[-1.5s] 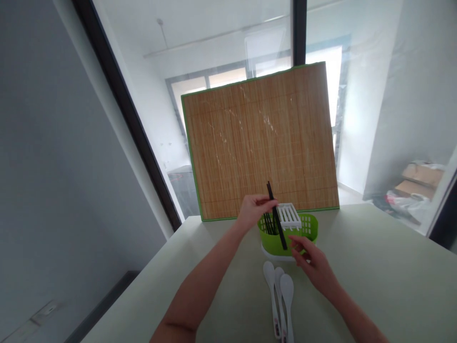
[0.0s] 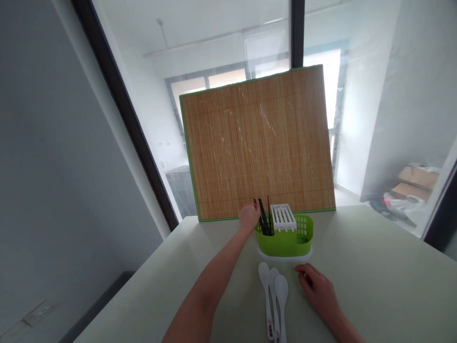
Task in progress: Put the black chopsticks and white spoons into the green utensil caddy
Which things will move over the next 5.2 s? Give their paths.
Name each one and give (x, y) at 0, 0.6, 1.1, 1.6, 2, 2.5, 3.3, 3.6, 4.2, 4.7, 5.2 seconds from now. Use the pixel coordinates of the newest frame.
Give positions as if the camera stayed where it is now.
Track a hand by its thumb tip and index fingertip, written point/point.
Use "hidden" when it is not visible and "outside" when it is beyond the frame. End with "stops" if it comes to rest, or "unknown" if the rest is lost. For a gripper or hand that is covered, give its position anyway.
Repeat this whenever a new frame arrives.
white plastic spoon: (283, 310) (283, 310) (283, 310) (290, 302) (291, 298) (259, 210) (265, 221) stops
white plastic spoon: (268, 297) (268, 297) (268, 297) (268, 297) (268, 297) (268, 297) (268, 297) (268, 297) (268, 297) (267, 297) (266, 270)
left hand: (259, 205)/(257, 209) (262, 208)/(262, 210) (252, 249)/(255, 246) (266, 269)/(268, 264) (285, 274)/(287, 273) (251, 196)/(250, 195) (261, 211)/(260, 212) (262, 215)/(259, 216) (254, 231)/(251, 226) (261, 268)/(260, 271) (259, 246)/(259, 246)
right hand: (302, 275)/(296, 273) (302, 276)/(296, 274) (289, 282)/(288, 280) (292, 268)/(291, 271) (296, 277)/(292, 272) (306, 280)/(303, 276) (300, 278)/(297, 276) (299, 280)/(296, 278) (296, 282)/(293, 281) (290, 291)/(291, 298) (287, 292)/(282, 281)

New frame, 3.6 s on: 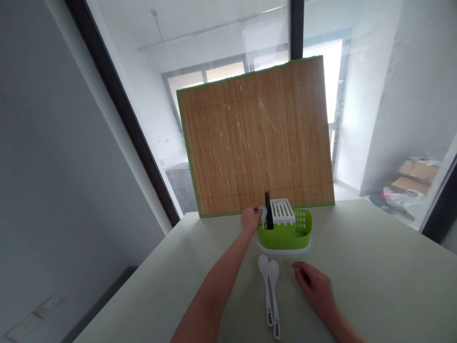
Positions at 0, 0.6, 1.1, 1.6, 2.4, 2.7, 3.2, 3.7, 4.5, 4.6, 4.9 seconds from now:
white plastic spoon: (266, 287) (266, 287) (266, 288) (264, 262) (287, 271) (287, 270) (281, 246) (264, 212) (265, 217) stops
left hand: (261, 209)/(258, 210) (253, 225)/(251, 220) (260, 261)/(260, 263) (257, 239)/(257, 240) (283, 260)/(284, 256) (280, 261)/(280, 257) (270, 234)/(270, 231) (260, 200)/(258, 201) (261, 209)/(258, 209) (261, 210)/(257, 210) (258, 239)/(259, 237)
right hand: (297, 271)/(294, 269) (294, 273)/(291, 272) (288, 281)/(289, 288) (285, 283)/(281, 272) (289, 277)/(290, 283) (288, 276)/(290, 283) (290, 275)/(287, 267) (290, 274)/(287, 275) (288, 274)/(286, 277) stops

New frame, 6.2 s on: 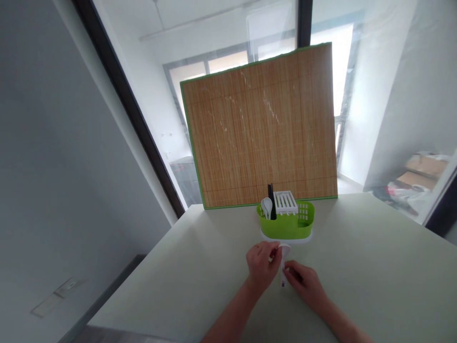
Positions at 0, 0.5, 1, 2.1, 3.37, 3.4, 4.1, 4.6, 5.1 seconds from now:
green utensil caddy: (286, 220) (286, 220) (286, 220) (286, 220) (299, 214) (304, 213) (354, 203) (350, 201) (351, 199)
white plastic spoon: (283, 264) (262, 198) (265, 207) hidden hidden hidden hidden hidden hidden
left hand: (277, 247)/(278, 246) (254, 185)/(252, 186) (260, 201)/(258, 203) (269, 265)/(265, 271) (268, 264)/(265, 270) stops
right hand: (285, 272)/(284, 273) (288, 269)/(287, 271) (289, 269)/(287, 272) (289, 263)/(285, 259) (302, 199)/(316, 189) (306, 198)/(320, 187) (355, 189)/(372, 179) (359, 187)/(368, 176) (287, 260)/(289, 264)

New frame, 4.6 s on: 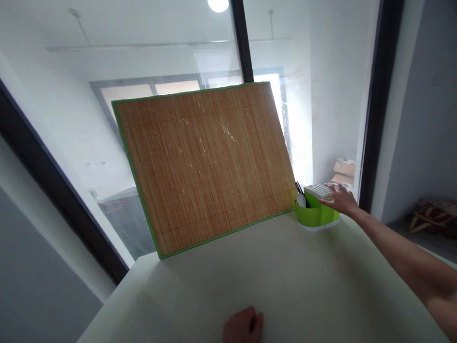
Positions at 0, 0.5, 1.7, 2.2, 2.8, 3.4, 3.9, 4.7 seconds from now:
green utensil caddy: (316, 211) (318, 209) (318, 209) (318, 209) (316, 210) (298, 234) (282, 262) (287, 265)
bunch of white spoons: (301, 201) (301, 201) (301, 201) (301, 201) (301, 201) (301, 201) (301, 201) (249, 250)
left hand: (258, 313)/(254, 328) (258, 312)/(254, 327) (258, 311)/(254, 327) (259, 312)/(254, 328) (259, 313)/(255, 328) (258, 313)/(255, 327) (254, 306)/(249, 324) (252, 255)/(242, 248)
right hand: (320, 197)/(324, 186) (280, 303)/(283, 306) (281, 309)/(282, 309) (317, 199)/(325, 188) (315, 197)/(323, 187) (297, 215)/(306, 204) (279, 247)/(290, 233) (310, 288)/(306, 279)

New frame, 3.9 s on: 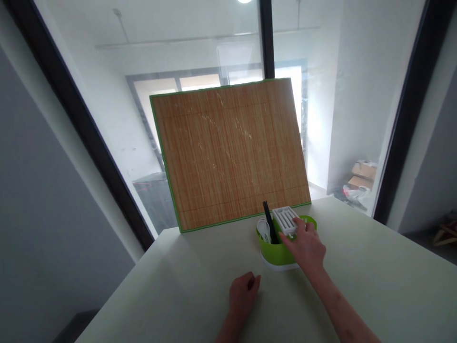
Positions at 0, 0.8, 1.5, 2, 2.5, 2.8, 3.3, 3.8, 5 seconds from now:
bunch of white spoons: (263, 231) (259, 234) (260, 230) (205, 238) (165, 316) (150, 325) (145, 330) (160, 318) (162, 312)
left hand: (257, 277)/(252, 289) (259, 235)/(251, 230) (261, 220)/(258, 222) (211, 228)/(207, 222) (185, 286)/(170, 280) (181, 288)/(159, 285) (178, 283)/(155, 283) (146, 337)/(146, 329) (267, 205)/(269, 214)
right hand: (284, 230)/(295, 220) (308, 266)/(306, 259) (296, 283)/(293, 285) (296, 287)/(292, 287) (294, 291)/(289, 290) (293, 291)/(289, 291) (294, 291)/(289, 292) stops

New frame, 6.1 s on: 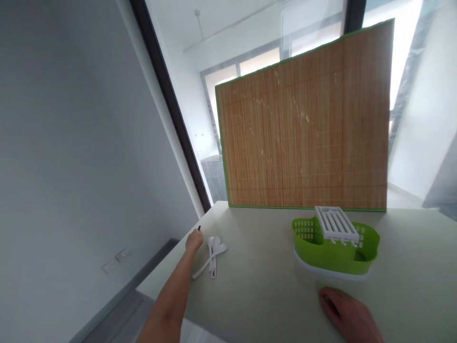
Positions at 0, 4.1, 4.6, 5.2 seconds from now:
bunch of black chopsticks: (197, 232) (188, 262) stops
bunch of black chopsticks: (197, 232) (198, 255) stops

